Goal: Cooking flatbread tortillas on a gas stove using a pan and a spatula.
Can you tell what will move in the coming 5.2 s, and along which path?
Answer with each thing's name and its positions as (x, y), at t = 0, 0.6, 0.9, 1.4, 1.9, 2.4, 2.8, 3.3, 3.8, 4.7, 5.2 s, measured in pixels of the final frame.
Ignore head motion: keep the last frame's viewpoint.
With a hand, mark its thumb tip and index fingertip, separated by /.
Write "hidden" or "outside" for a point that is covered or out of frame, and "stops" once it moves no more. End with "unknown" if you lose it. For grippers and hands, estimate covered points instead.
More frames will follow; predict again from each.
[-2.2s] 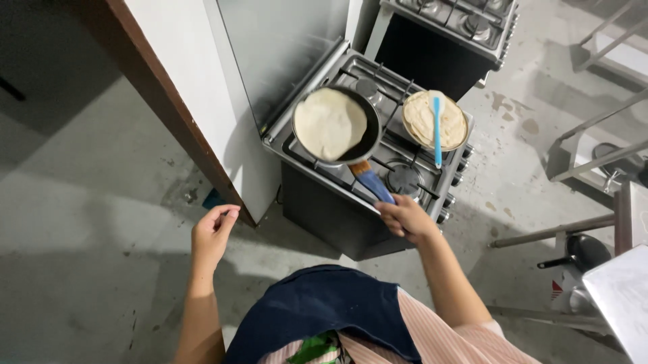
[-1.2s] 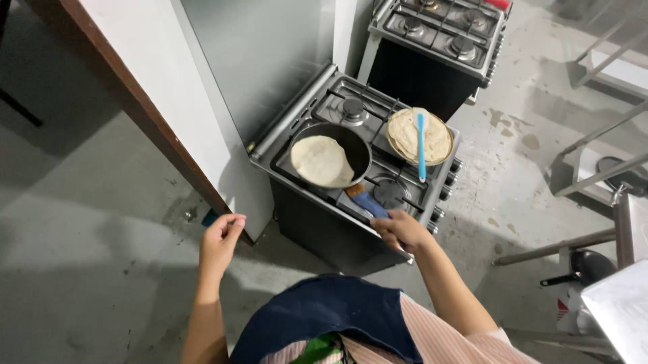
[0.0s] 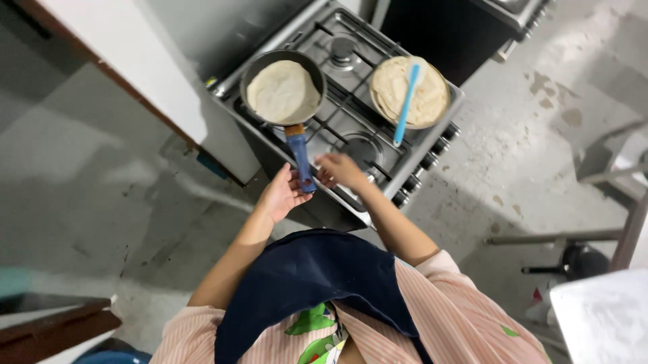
frying pan with blue handle: (285, 94) (278, 101) (273, 104) (272, 107) (296, 119) (317, 121) (317, 121) (317, 121) (317, 121) (305, 109) (280, 113)
light blue spatula: (408, 100) (404, 100) (373, 84) (302, 98) (329, 128) (344, 128) (333, 136) (325, 127) (318, 126) (340, 193) (340, 193)
pale tortilla: (282, 92) (280, 100) (276, 103) (277, 105) (303, 115) (340, 93) (319, 123) (329, 117) (325, 117) (311, 110) (283, 112)
left hand: (288, 166)/(304, 173) (272, 165)/(281, 172) (261, 167)/(269, 175) (264, 168)/(272, 176) (265, 170)/(271, 181) (246, 169)/(257, 176) (247, 170)/(260, 175) (252, 173)/(265, 176) (253, 174)/(265, 176) (268, 181)/(275, 187) (234, 201)/(239, 196)
right hand: (319, 158)/(319, 166) (402, 138)/(411, 124) (391, 117)/(398, 107) (330, 95)/(331, 96) (357, 135)/(364, 128) (377, 147)/(386, 142) (378, 162)/(382, 154) (367, 154)/(368, 147) (360, 148)/(361, 143) (365, 175)/(364, 173) (294, 180)/(297, 190)

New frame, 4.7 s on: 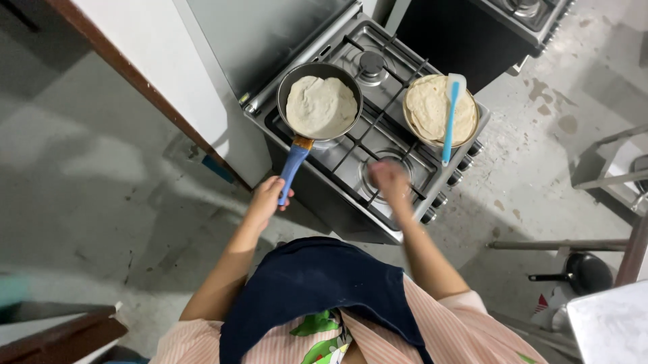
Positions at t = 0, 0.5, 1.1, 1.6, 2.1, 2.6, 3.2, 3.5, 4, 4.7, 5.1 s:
frying pan with blue handle: (319, 106) (294, 112) (271, 151) (269, 141) (268, 160) (278, 159) (281, 147) (288, 143) (268, 148) (252, 144) (263, 135)
light blue spatula: (451, 118) (451, 118) (451, 118) (451, 118) (451, 118) (451, 118) (451, 118) (451, 118) (451, 118) (403, 118) (416, 104)
pale tortilla: (321, 107) (297, 109) (270, 147) (280, 129) (275, 139) (282, 148) (293, 129) (300, 128) (280, 128) (264, 121) (269, 116)
left hand: (282, 180)/(289, 186) (251, 203)/(254, 197) (192, 220)/(200, 215) (222, 219)/(231, 215) (239, 224)/(247, 219) (248, 229)/(255, 224) (262, 226)/(269, 221) (259, 225)/(267, 223) (262, 225)/(269, 223) (278, 196)/(297, 200) (259, 189)/(271, 196)
right hand: (378, 169)/(376, 166) (310, 178)/(313, 187) (324, 206)/(333, 219) (308, 203)/(317, 207) (322, 211)/(329, 220) (333, 213)/(333, 215) (322, 201)/(332, 206) (325, 197)/(332, 202) (309, 199)/(316, 202) (398, 148)/(406, 138) (413, 142)/(419, 125)

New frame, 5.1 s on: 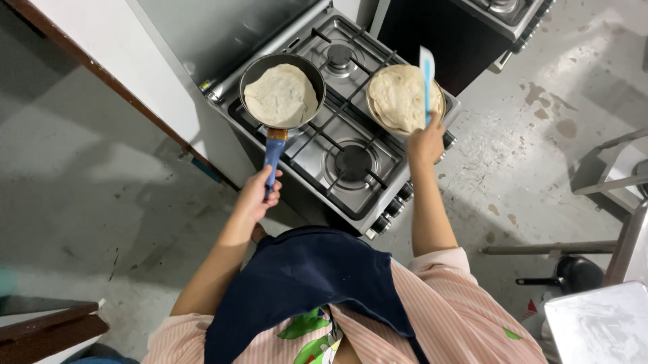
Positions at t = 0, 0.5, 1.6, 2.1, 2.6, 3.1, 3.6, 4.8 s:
frying pan with blue handle: (282, 97) (293, 96) (292, 101) (287, 112) (316, 125) stops
light blue spatula: (427, 88) (301, 106) (286, 113) (279, 117) (307, 122) (324, 131) (363, 130) (356, 122)
pale tortilla: (280, 96) (289, 91) (301, 99) (301, 108) (311, 120) (320, 128) (327, 134) (333, 103)
left hand: (268, 167)/(278, 174) (267, 164)/(275, 169) (272, 163)/(280, 169) (275, 179)/(284, 184) (273, 196)/(285, 201) (273, 201)/(285, 205) (272, 204)/(285, 208) (255, 196)/(270, 198)
right hand: (421, 129)/(429, 112) (324, 117)/(320, 113) (316, 118)/(316, 119) (315, 125)/(314, 123) (342, 145)/(344, 142) (367, 157)/(368, 151) (401, 138)/(398, 138) (393, 151)/(393, 141)

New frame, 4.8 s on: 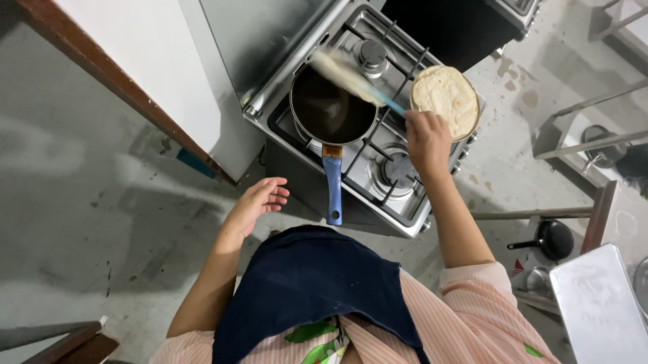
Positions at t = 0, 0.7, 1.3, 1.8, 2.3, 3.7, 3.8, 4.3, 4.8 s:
light blue spatula: (388, 101) (403, 98) (396, 104) (394, 107) (348, 108) (349, 95) (343, 101) (332, 104) (332, 107)
pale tortilla: (344, 77) (339, 102) (339, 102) (339, 102) (333, 98) (332, 106) (332, 107) (326, 111) (323, 107)
left hand: (271, 182)/(285, 182) (275, 181)/(289, 181) (283, 183)/(296, 183) (285, 182)/(297, 184) (286, 183)/(298, 183) (282, 185)/(293, 185) stops
right hand: (410, 123)/(410, 113) (418, 143)/(420, 136) (412, 148)/(414, 141) (410, 150)/(411, 144) (372, 130)/(373, 123) (370, 113)/(369, 107) (364, 117)/(362, 114) (360, 121)/(357, 118) (355, 122)/(356, 120)

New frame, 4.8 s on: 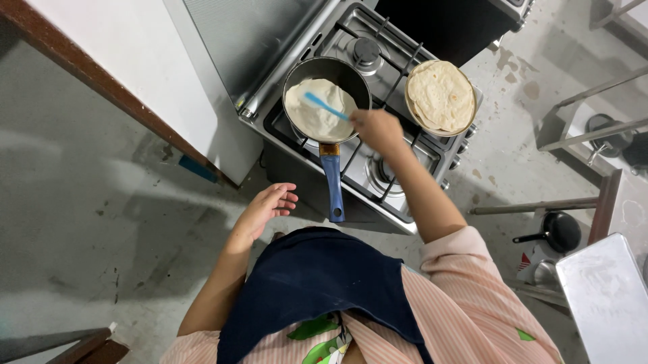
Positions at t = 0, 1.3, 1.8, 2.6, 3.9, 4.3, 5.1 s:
light blue spatula: (329, 108) (332, 108) (333, 114) (353, 117) (398, 104) (377, 113) (358, 119)
pale tortilla: (321, 109) (325, 106) (322, 111) (323, 108) (363, 68) (331, 104) (339, 104)
right hand: (353, 122)/(354, 121) (356, 124)/(355, 120) (358, 127)/(358, 125) (377, 131)/(376, 127) (406, 121)/(413, 122) (395, 136)/(404, 130) (383, 133)/(376, 131)

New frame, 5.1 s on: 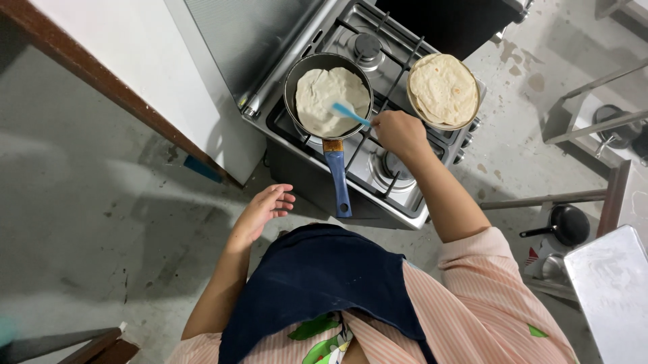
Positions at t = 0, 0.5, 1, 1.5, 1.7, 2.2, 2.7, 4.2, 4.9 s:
light blue spatula: (352, 115) (336, 122) (341, 106) (338, 104) (325, 111) (324, 112) (332, 111) (338, 107) (344, 110)
pale tortilla: (332, 101) (334, 99) (330, 101) (327, 104) (323, 102) (317, 105) (321, 109) (330, 101) (338, 107)
right hand: (378, 127)/(372, 127) (362, 136)/(359, 131) (366, 122)/(367, 119) (364, 114)/(368, 110) (353, 117)/(356, 116) (351, 116)/(358, 115) (358, 117)/(363, 118) (364, 112)/(369, 112) (369, 116)/(376, 115)

